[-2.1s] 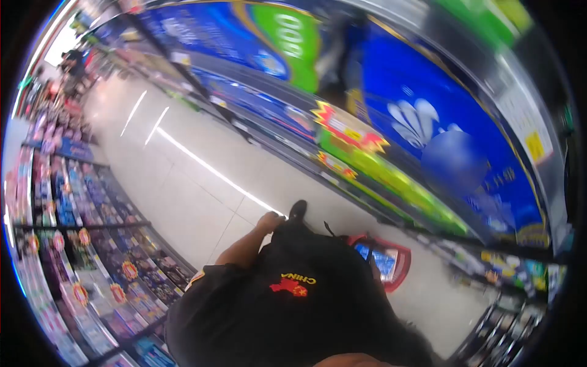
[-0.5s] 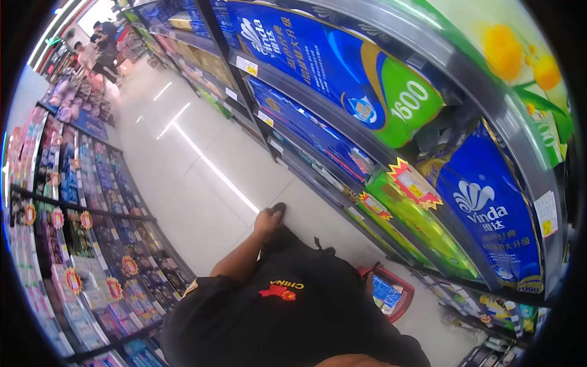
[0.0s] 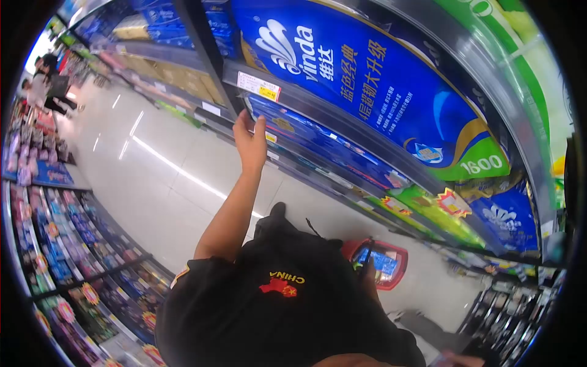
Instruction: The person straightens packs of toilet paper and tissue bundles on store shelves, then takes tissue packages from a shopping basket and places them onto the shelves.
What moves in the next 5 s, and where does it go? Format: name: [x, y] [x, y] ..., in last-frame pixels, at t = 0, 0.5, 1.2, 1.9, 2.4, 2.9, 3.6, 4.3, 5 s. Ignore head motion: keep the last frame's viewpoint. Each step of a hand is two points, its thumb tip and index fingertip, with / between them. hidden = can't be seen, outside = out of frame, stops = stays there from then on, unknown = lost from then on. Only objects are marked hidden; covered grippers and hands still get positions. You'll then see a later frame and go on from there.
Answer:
red shopping basket: [378, 264] [350, 249] [340, 249] stops
blue ten-roll toilet paper pack: [328, 151] [330, 147] [328, 145] [313, 170] [312, 171] [313, 171] [315, 167] [324, 144] [327, 142]
left hand: [262, 119]/[246, 114] [265, 98]/[252, 91] [267, 102]/[251, 98] [223, 132]/[239, 128] [222, 142]/[237, 137] [223, 142]/[238, 138] [223, 130]/[236, 126] [255, 103]/[248, 102] [238, 221]/[233, 214]
right hand: [374, 256]/[362, 260] [362, 236]/[355, 237] [406, 181]/[402, 185] [392, 219]/[387, 209] [386, 225]/[380, 214] [387, 225]/[379, 214] [398, 219]/[391, 208] [397, 190]/[403, 188] [335, 239]/[337, 240]

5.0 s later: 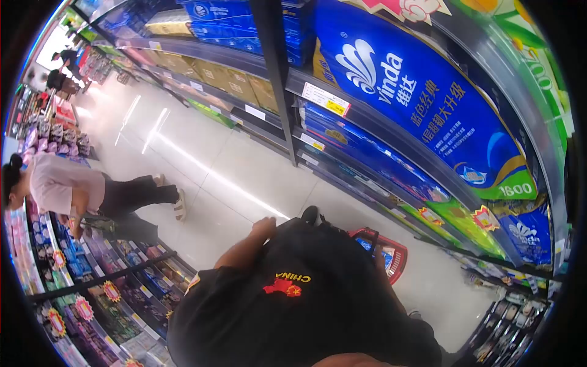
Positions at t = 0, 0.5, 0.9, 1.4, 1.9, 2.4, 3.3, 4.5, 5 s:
red shopping basket: [380, 256] [376, 259] [373, 261] [354, 254] [322, 242] [306, 204] [276, 180] [197, 136] [201, 142]
left hand: [280, 226]/[274, 219] [260, 277]/[257, 273] [289, 232]/[288, 224] [217, 229]/[217, 234] [203, 224]/[204, 226] [184, 202]/[185, 205] [171, 140]/[172, 143] [141, 45]/[144, 46] [142, 47]/[144, 48]
right hand: [373, 246]/[373, 246] [378, 239]/[365, 248] [379, 238]/[363, 246] [347, 226]/[339, 232] [306, 223]/[303, 228] [287, 192]/[289, 198] [270, 179]/[272, 179] [216, 141]/[216, 147] [213, 153]/[217, 156]

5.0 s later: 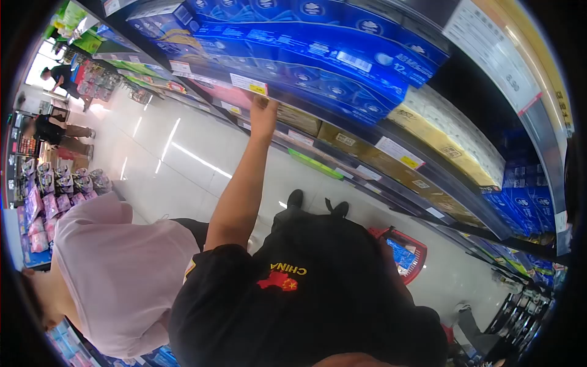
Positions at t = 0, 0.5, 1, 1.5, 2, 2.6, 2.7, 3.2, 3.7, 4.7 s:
red shopping basket: [399, 254] [391, 252] [385, 250] [386, 251] [386, 247] [380, 246] [380, 245] [375, 240] [369, 238] [316, 239]
left hand: [278, 96]/[275, 94] [279, 95]/[273, 87] [278, 97]/[271, 92] [273, 95]/[273, 93] [282, 193]/[273, 187] [248, 190]/[245, 191] [246, 192]/[243, 192] [247, 225]/[245, 226] [242, 241]/[240, 241] [182, 227]/[184, 230]
right hand: [377, 243]/[378, 244] [374, 234]/[370, 242] [370, 233]/[365, 240] [370, 233]/[366, 241] [366, 234]/[365, 238] [352, 230]/[352, 227] [349, 229]/[349, 227] [348, 227]/[344, 231] [323, 201]/[320, 209] [291, 211]/[283, 216]

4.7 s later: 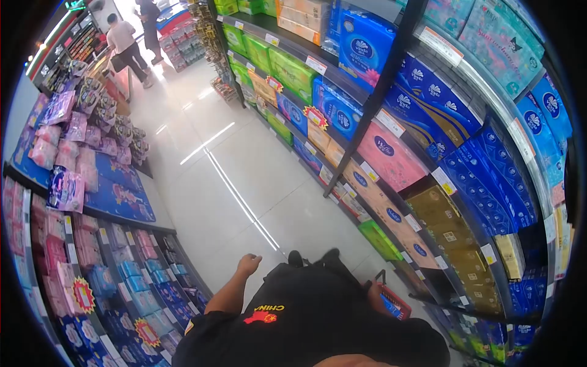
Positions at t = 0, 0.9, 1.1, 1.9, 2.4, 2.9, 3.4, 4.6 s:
red shopping basket: [393, 304] [381, 262] [383, 258] [358, 244] [316, 196] [303, 196] [294, 179] [307, 212]
blue Vinda tissue pack with pink flower: [391, 306] [391, 306] [391, 306] [391, 306] [391, 306] [391, 306] [391, 306] [286, 204]
left hand: [261, 257]/[256, 259] [252, 193]/[246, 197] [269, 175]/[264, 176] [259, 149]/[255, 153] [252, 128]/[248, 130] [248, 131]/[247, 133] [243, 115]/[242, 117] [253, 123]/[254, 125]
right hand: [378, 277]/[368, 280] [365, 235]/[354, 239] [361, 234]/[353, 235] [355, 228]/[344, 232] [311, 190]/[299, 191] [283, 190]/[284, 196] [265, 170]/[258, 179] [292, 204]/[290, 221]

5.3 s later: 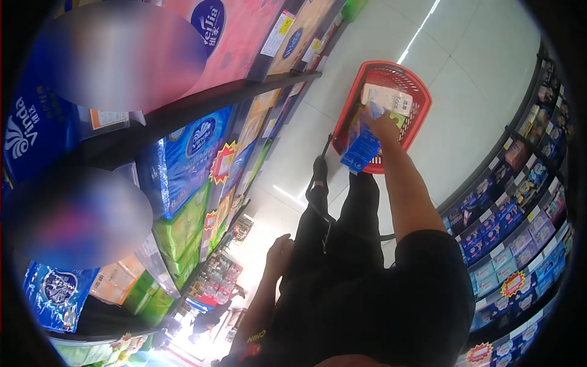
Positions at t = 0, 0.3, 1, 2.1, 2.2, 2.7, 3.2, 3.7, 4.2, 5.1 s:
red shopping basket: [382, 117] [382, 117] [382, 117] [382, 117] [382, 117] [382, 117] [382, 117] [382, 117] [371, 139] [357, 157]
blue Vinda tissue pack with pink flower: [363, 143] [380, 163] outside outside outside [137, 365] [111, 343] [103, 323] stops
left hand: [290, 243]/[289, 238] [291, 237]/[289, 229] [237, 304]/[206, 279] [180, 365]/[175, 365] [176, 366]/[170, 365] [144, 364]/[136, 357] [111, 343]/[98, 327] [100, 333]/[87, 315] [105, 327]/[90, 314] [119, 323]/[100, 313]
right hand: [368, 116]/[389, 113] [390, 141]/[406, 128] [348, 257]/[328, 230] [151, 336]/[141, 311] [146, 337]/[135, 313] [142, 358]/[116, 327] [140, 348]/[113, 310] [232, 259]/[231, 242] [358, 190]/[362, 180] [328, 217]/[334, 208]

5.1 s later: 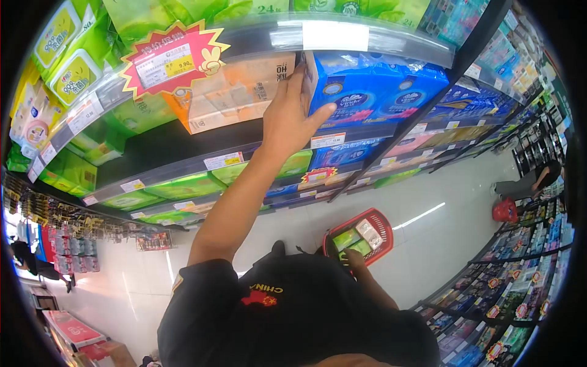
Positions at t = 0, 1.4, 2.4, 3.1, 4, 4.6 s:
blue Vinda tissue pack with pink flower: [349, 95] [329, 93] stops
left hand: [327, 103]/[300, 68] [268, 145]/[260, 136] [277, 125]/[267, 126] [259, 120]/[247, 119] [201, 116]/[194, 104] [252, 122]/[238, 114]
right hand: [345, 250]/[343, 251] [324, 260]/[323, 260] [340, 259]/[337, 263] [362, 244]/[359, 247] [376, 247]/[376, 249] [384, 245]/[383, 248]

